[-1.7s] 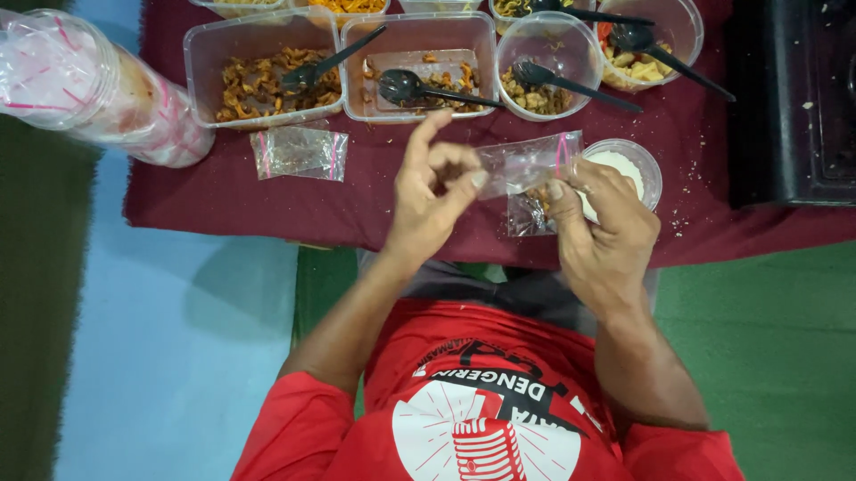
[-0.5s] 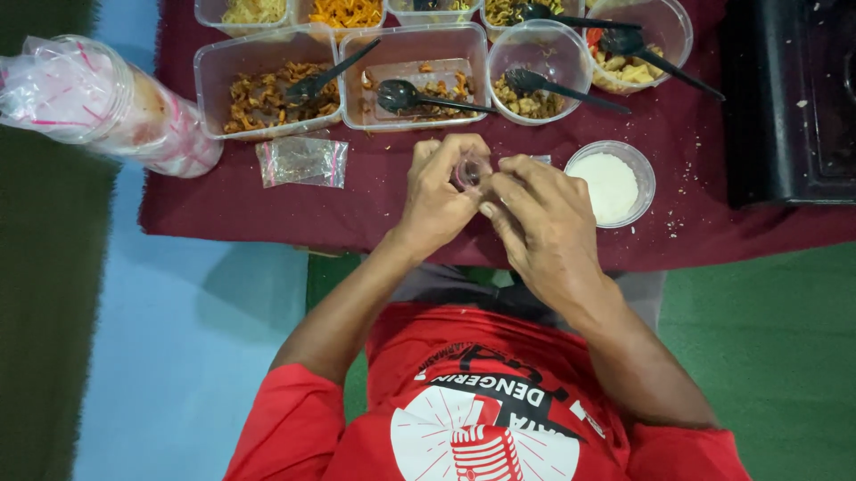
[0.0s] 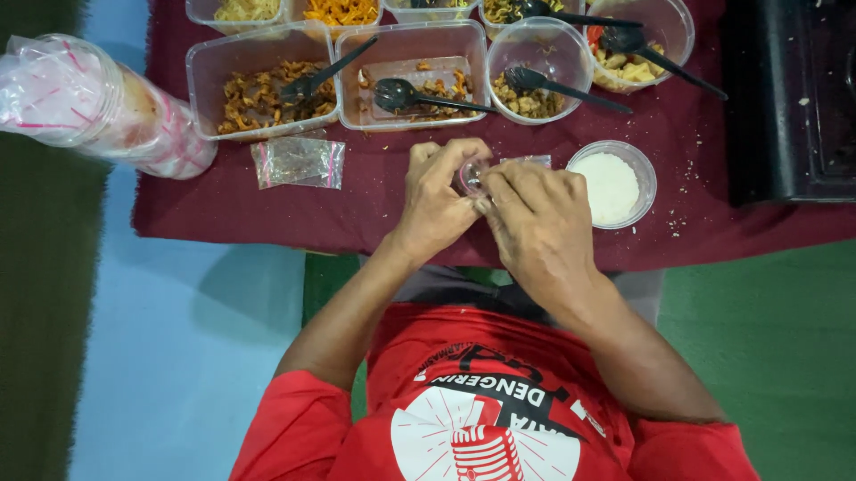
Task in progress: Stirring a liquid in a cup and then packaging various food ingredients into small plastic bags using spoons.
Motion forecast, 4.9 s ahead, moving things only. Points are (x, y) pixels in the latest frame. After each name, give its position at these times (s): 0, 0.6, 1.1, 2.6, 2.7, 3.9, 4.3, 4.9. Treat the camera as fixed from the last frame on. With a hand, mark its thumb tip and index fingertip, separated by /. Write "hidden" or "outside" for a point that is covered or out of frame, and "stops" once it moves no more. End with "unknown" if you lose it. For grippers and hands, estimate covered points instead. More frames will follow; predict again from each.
small clear zip bag: (472, 176) (464, 177) (467, 183) (478, 190) (478, 190) (480, 193) (479, 191) (469, 191)
black plastic spork: (564, 90) (564, 90) (564, 92) (587, 70) (584, 74) (571, 82) (549, 82) (574, 56)
left hand: (508, 191)/(485, 160) (502, 185)/(480, 168) (508, 192)/(484, 181) stops
right hand: (479, 199)/(482, 180) (510, 185)/(514, 160) (609, 91)/(631, 111) (612, 83)/(638, 108) (609, 86)/(635, 107) (584, 92)/(608, 105) (542, 77)/(554, 75) (570, 53)/(572, 56)

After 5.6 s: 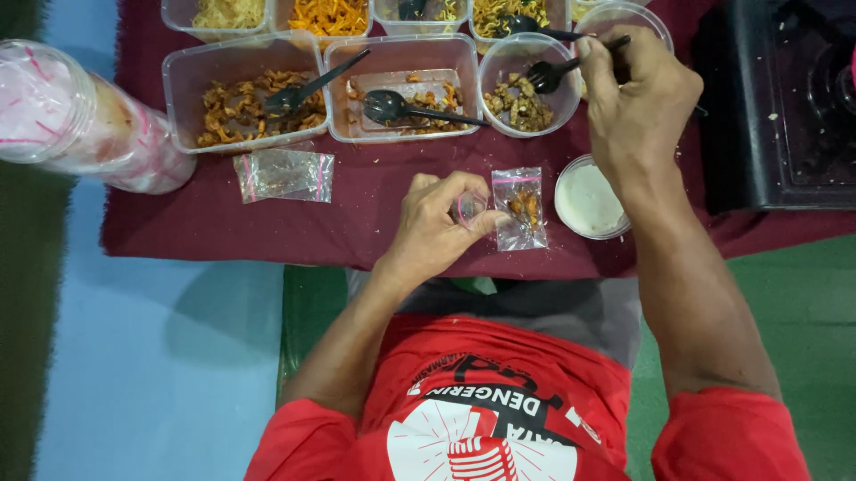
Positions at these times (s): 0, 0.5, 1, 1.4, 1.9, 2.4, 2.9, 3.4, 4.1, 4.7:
small clear zip bag: (468, 207) (469, 206) (470, 206) (471, 205) (465, 202) (461, 199) (456, 197) (449, 199) stops
black plastic spork: (575, 63) (570, 70) (571, 68) (585, 66) (608, 82) (585, 142) (563, 165) (516, 192) (513, 212) (605, 90)
left hand: (507, 219)/(483, 204) (507, 218)/(484, 203) (507, 217)/(486, 201) (507, 218)/(485, 203) (505, 219)/(482, 189) (502, 215)/(473, 185) (497, 213)/(465, 182) (497, 216)/(461, 183) (482, 209)/(459, 185) (495, 211)/(465, 198)
right hand: (591, 37)/(595, 42) (593, 42)/(584, 62) (600, 37)/(593, 55) (620, 38)/(611, 59) (655, 50)/(649, 68) (636, 110)/(628, 124) (601, 135)/(597, 154) (540, 185)/(538, 183) (532, 222)/(536, 213) (638, 67)/(630, 76)

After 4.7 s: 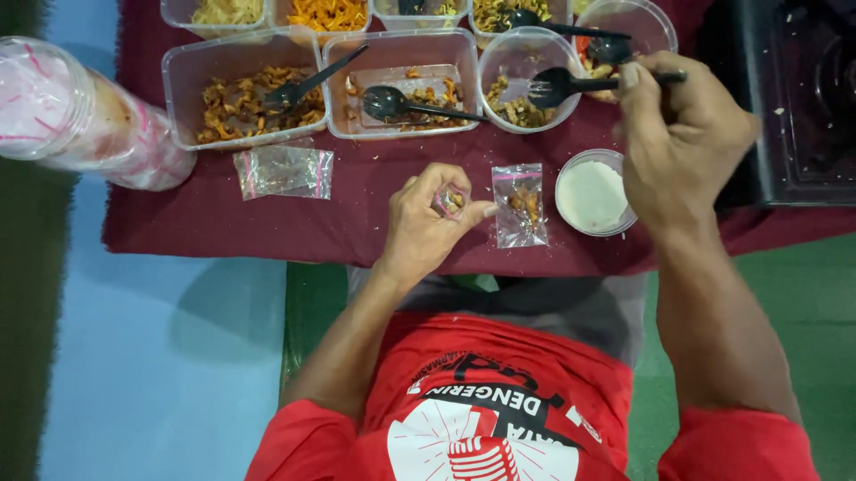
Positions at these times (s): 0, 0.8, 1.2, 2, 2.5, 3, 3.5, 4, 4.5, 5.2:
small clear zip bag: (451, 200) (455, 202) (455, 202) (455, 202) (455, 201) (452, 201) (449, 198) (449, 201) (448, 202) (479, 183)
black plastic spork: (603, 84) (560, 70) (565, 70) (567, 69) (590, 64) (612, 100) (564, 158) (525, 180) (521, 196) (602, 194)
left hand: (493, 208)/(463, 195) (494, 209)/(468, 195) (494, 209)/(468, 194) (494, 209)/(470, 193) (495, 208)/(469, 194) (494, 207)/(465, 195) (487, 208)/(460, 183) (493, 211)/(465, 178) (490, 208)/(462, 182) (510, 186)/(495, 166)
right hand: (637, 60)/(630, 69) (588, 40)/(581, 62) (601, 38)/(592, 57) (606, 40)/(598, 58) (637, 37)/(628, 50) (665, 70)/(656, 86) (608, 126)/(600, 141) (556, 165)/(552, 167) (542, 195)/(546, 188) (638, 190)/(640, 185)

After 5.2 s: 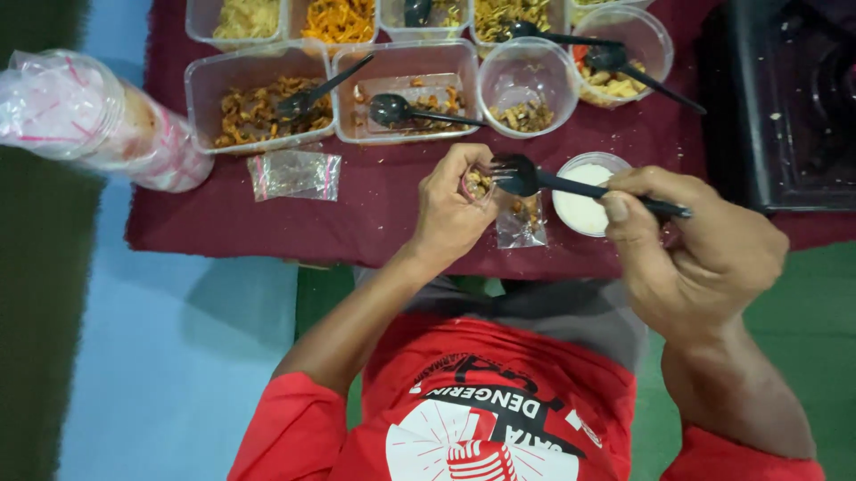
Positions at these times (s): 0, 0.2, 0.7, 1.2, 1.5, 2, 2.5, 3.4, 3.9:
small clear zip bag: (476, 184) (490, 184) (492, 185) (489, 184) (491, 185) stops
black plastic spork: (586, 190) (572, 191) (565, 190) (587, 85) (561, 82) (573, 73) (572, 83) (562, 81) (568, 78)
left hand: (506, 187)/(490, 168) (538, 196)/(507, 162) (530, 193)/(505, 159) (527, 193)/(504, 166) (526, 194)/(502, 165) (526, 197)/(501, 167) stops
right hand: (619, 186)/(622, 181) (599, 190)/(600, 184) (593, 185)/(591, 185) (604, 70)/(602, 71) (575, 63)/(573, 65) (588, 56)/(588, 58) (590, 60)/(590, 70) (587, 57)/(580, 79) (597, 54)/(590, 68)

